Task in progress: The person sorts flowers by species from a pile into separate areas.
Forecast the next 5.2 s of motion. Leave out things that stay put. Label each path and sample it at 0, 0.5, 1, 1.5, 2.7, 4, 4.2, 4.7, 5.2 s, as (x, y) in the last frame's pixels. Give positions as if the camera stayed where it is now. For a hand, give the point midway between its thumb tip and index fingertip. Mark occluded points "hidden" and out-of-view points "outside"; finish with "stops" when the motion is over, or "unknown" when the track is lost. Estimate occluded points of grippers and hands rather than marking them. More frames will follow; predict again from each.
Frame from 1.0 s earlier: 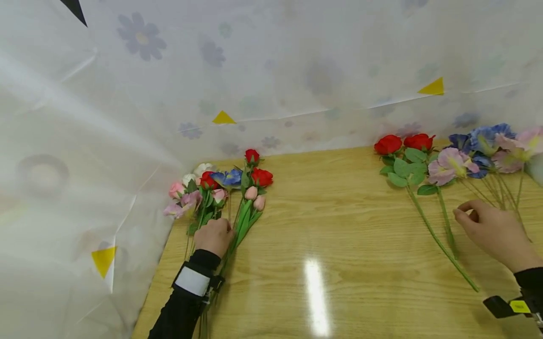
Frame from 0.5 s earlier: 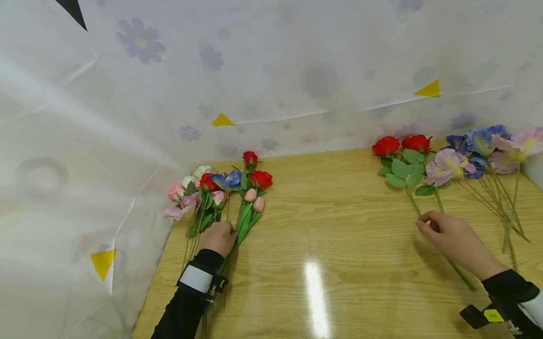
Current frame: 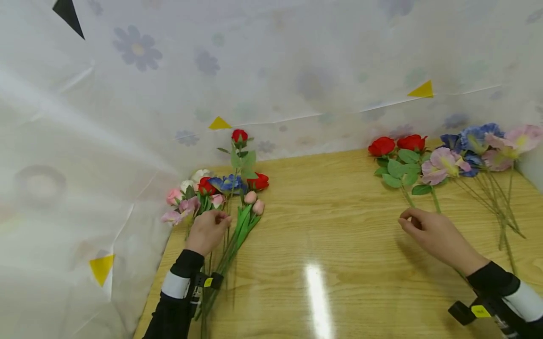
small red rose with long stem: (240, 138) (259, 89) (292, 87) (336, 87) (354, 152) (358, 151) stops
pink tulip: (250, 198) (250, 198) (250, 198) (250, 198) (250, 198) (243, 177) (239, 155) (297, 133) (300, 141)
left hand: (233, 219) (291, 214) (330, 219) (316, 214) (249, 209) (235, 236) (249, 226) (309, 221) (290, 216)
right hand: (401, 222) (353, 223) (334, 244) (373, 234) (428, 249) (403, 238) (380, 236) (312, 248) (318, 236)

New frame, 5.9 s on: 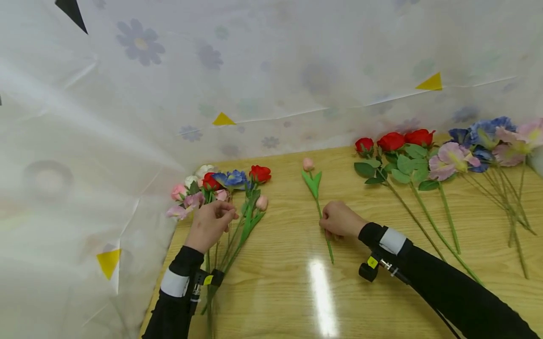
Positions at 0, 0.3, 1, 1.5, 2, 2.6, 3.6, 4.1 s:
blue iris: (231, 179) (231, 179) (231, 179) (231, 179) (231, 176) (257, 125) (283, 117) (423, 94)
left hand: (238, 211) (238, 213) (235, 243) (230, 235) (230, 236) (270, 217) (328, 218) (279, 210)
right hand: (327, 226) (326, 231) (332, 236) (340, 247) (341, 249) (322, 241) (340, 235) (459, 209)

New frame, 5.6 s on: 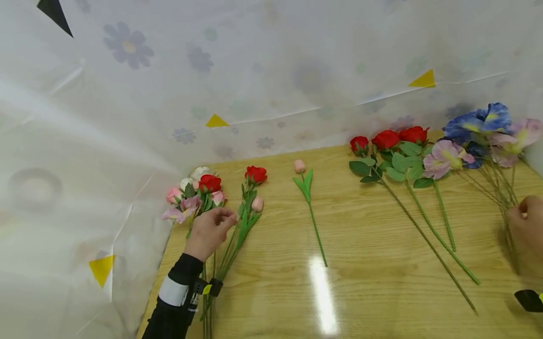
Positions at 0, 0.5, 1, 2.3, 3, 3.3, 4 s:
red rose: (256, 175) (257, 175) (238, 148) (291, 122) (371, 132) stops
left hand: (237, 218) (238, 248) (227, 227) (312, 227) (244, 230) (244, 247) (236, 262)

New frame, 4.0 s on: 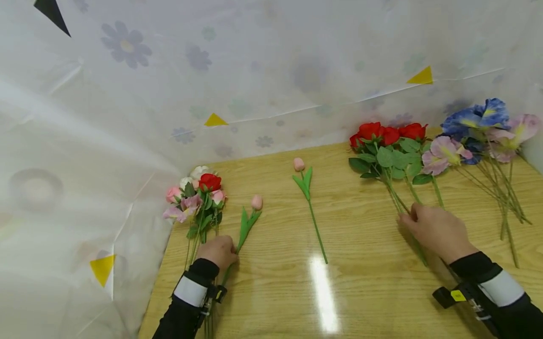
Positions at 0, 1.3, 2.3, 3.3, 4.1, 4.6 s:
pink tulip: (256, 202) (288, 138) (311, 161) stops
pale pink iris: (182, 209) (182, 209) (182, 209) (184, 210) (254, 183) (303, 183)
left hand: (237, 260) (293, 223) (209, 217) (192, 245) (269, 225) (316, 227)
right hand: (409, 222) (331, 246) (345, 229) (350, 232) (316, 243) (318, 254)

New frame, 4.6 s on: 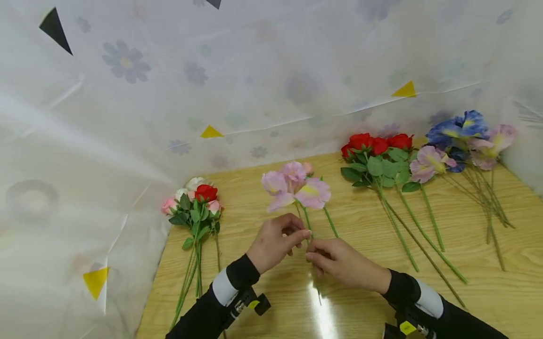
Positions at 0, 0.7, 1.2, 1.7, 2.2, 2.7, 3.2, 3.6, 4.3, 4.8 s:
pale pink iris: (295, 187) (459, 99) (480, 115) (498, 129) stops
pink rose: (214, 206) (214, 206) (214, 206) (214, 206) (214, 205) (231, 177) (288, 152) (304, 146) (393, 130) (391, 139)
left hand: (310, 232) (256, 229) (242, 232) (221, 239) (224, 270) (242, 250) (313, 244) (316, 242) (199, 227) (193, 251)
right hand: (313, 259) (452, 173) unknown

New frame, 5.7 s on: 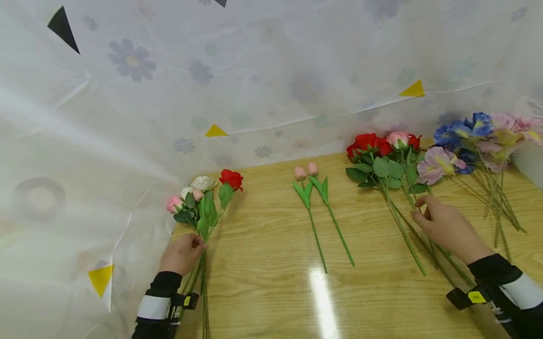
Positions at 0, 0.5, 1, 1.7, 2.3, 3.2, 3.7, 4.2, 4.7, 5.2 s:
large red rose: (231, 180) (264, 133) (319, 129) (359, 111) (384, 128) stops
white rose: (187, 193) (187, 193) (187, 193) (187, 193) (187, 193) (187, 193) (187, 193) (191, 191) (173, 178) (229, 141)
left hand: (208, 246) (266, 222) (328, 232) (283, 220) (239, 221) (200, 230) (210, 256) (203, 257) (194, 243) (253, 226)
right hand: (415, 210) (359, 226) (332, 257) (381, 216) (407, 209) (414, 203) (400, 217) (396, 223) (394, 225) (361, 235)

